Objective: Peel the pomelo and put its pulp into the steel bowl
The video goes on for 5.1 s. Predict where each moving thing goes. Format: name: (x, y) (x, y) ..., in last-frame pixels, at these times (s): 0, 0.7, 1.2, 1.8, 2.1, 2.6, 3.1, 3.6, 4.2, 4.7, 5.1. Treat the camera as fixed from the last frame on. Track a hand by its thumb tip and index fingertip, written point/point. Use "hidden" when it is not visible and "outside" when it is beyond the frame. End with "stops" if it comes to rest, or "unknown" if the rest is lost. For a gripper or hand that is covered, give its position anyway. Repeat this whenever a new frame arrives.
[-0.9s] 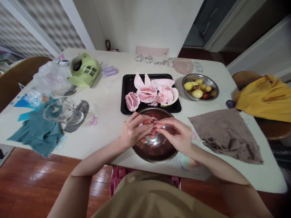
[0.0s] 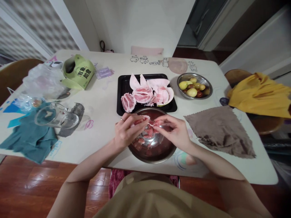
pink pomelo segment: (141, 121) (143, 122) (141, 117) (140, 115) (140, 114) (142, 116) (144, 120) stops
left hand: (144, 123)/(149, 121) (147, 125)/(151, 121) (146, 120)/(144, 112) (144, 118)/(143, 109) (144, 117)/(143, 109) (146, 121)/(142, 106) (151, 128)/(145, 113) (149, 129)/(147, 110) (149, 129)/(144, 110) (149, 131)/(146, 113) (148, 129)/(145, 112)
right hand: (154, 127)/(155, 122) (154, 128)/(150, 125) (156, 125)/(155, 126) (157, 123)/(155, 125) (167, 102)/(164, 100) (155, 121)/(152, 114) (151, 124)/(151, 116) (152, 126)/(149, 115) (154, 129)/(151, 128) (152, 129)/(149, 130) (155, 126)/(153, 126)

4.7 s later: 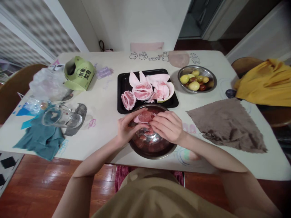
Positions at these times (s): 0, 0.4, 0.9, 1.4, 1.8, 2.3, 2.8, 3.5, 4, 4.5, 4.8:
pink pomelo segment: (144, 117) (145, 116) (146, 114) (149, 109) (148, 106) (151, 92) (155, 90) (154, 95) (151, 92) (153, 89) (151, 88)
left hand: (149, 128)/(144, 110) (148, 126)/(143, 109) (146, 117)/(142, 105) (148, 98)/(155, 91) (152, 115)/(156, 92) (153, 100)/(161, 75) (159, 98)/(163, 70) (156, 102)/(165, 84) (154, 98)/(158, 88) (156, 98)/(150, 84) (153, 93)/(146, 79)
right hand: (151, 126)/(148, 126) (154, 122)/(152, 123) (166, 94)/(162, 94) (156, 109)/(151, 108) (157, 113)/(151, 114) (157, 95)/(154, 97) unknown

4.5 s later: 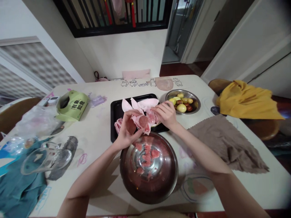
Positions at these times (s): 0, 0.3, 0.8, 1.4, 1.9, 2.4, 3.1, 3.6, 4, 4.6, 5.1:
pink pomelo segment: (142, 122) (140, 121) (140, 120) (141, 122) (141, 123) (141, 124) (141, 127) (142, 131) stops
left hand: (146, 130)/(139, 118) (143, 127)/(136, 112) (140, 122)/(137, 113) (143, 126)/(140, 117) (144, 129)/(142, 118) (144, 130)/(142, 121) (144, 131)/(145, 120) (146, 136)/(145, 124) (147, 137)/(146, 124) (146, 139)/(144, 124) (146, 136)/(145, 122)
right hand: (154, 110)/(152, 111) (151, 112)/(150, 113) (143, 126)/(144, 115) (145, 127)/(140, 116) (147, 127)/(142, 116) (146, 128)/(141, 118) (146, 130)/(139, 119) (146, 135)/(140, 126) (146, 134)/(141, 126) (147, 136)/(141, 126) (147, 132)/(142, 125)

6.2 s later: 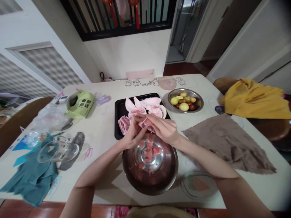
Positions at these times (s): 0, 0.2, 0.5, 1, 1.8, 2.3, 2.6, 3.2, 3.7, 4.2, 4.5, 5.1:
pink pomelo segment: (146, 124) (149, 122) (149, 121) (141, 115) (140, 118) (138, 117) (135, 115) (138, 120) (139, 121) (133, 119) (137, 119) (141, 118)
chunk of pink pomelo pulp: hidden hidden hidden hidden hidden (142, 126) (145, 136) hidden hidden (149, 137) stops
left hand: (146, 128)/(146, 121) (144, 126)/(144, 125) (147, 123)/(145, 115) (139, 115)/(136, 109) (141, 117)/(142, 115) (144, 120)/(143, 111) (139, 114)/(134, 105) (142, 119)/(139, 110) (143, 121)/(141, 113) (139, 119)/(134, 108) (142, 120)/(138, 111) (145, 120)/(142, 113)
right hand: (151, 124)/(144, 116) (156, 117)/(150, 111) (160, 112)/(153, 106) (158, 110)/(153, 105) (147, 124)/(141, 119) (147, 125)/(140, 122) (145, 143)/(146, 147) (144, 148)/(142, 149) (143, 150)/(146, 152) (144, 128)/(143, 129) (153, 112)/(150, 109) (153, 111)/(154, 112)

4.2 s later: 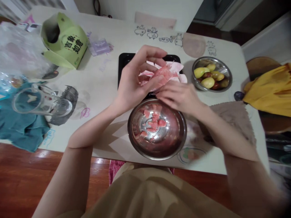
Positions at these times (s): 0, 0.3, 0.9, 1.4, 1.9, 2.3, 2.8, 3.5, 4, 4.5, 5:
pink pomelo segment: (160, 77) (163, 80) (168, 81) (168, 81) (168, 83) (168, 84) (171, 84) (168, 84) (168, 85) (167, 85) (166, 79)
left hand: (170, 79)/(170, 58) (173, 82)/(171, 66) (174, 85)/(171, 73) (175, 84)/(174, 73) (177, 90)/(175, 76) (177, 90)/(176, 77) (174, 90)/(176, 79) (173, 89)/(175, 78) (178, 91)/(178, 78) (175, 89)/(178, 78) (174, 83)/(171, 71)
right hand: (159, 97)/(155, 98) (174, 79)/(169, 75) (175, 78)/(171, 81) (166, 119)/(163, 123) (162, 124)/(156, 125) (160, 125)/(157, 126) (161, 126)/(156, 126) (166, 120)/(167, 122) (162, 130)/(161, 133) (166, 127)/(165, 130) (170, 84)/(171, 84)

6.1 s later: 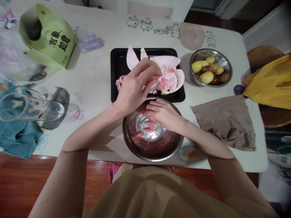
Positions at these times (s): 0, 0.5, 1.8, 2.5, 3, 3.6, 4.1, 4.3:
left hand: (164, 80)/(165, 78) (163, 81)/(168, 81) (162, 80)/(168, 85) (163, 81)/(169, 83) (163, 85)/(173, 82) (163, 83)/(168, 80) (162, 76)/(170, 78) (159, 77)/(169, 78)
right hand: (148, 115)/(141, 115) (148, 114)/(146, 115) (153, 119)/(148, 125) (151, 119)/(148, 124) (154, 118)/(152, 121) (171, 84)/(167, 83) (151, 133)/(140, 133) (151, 135)/(141, 134)

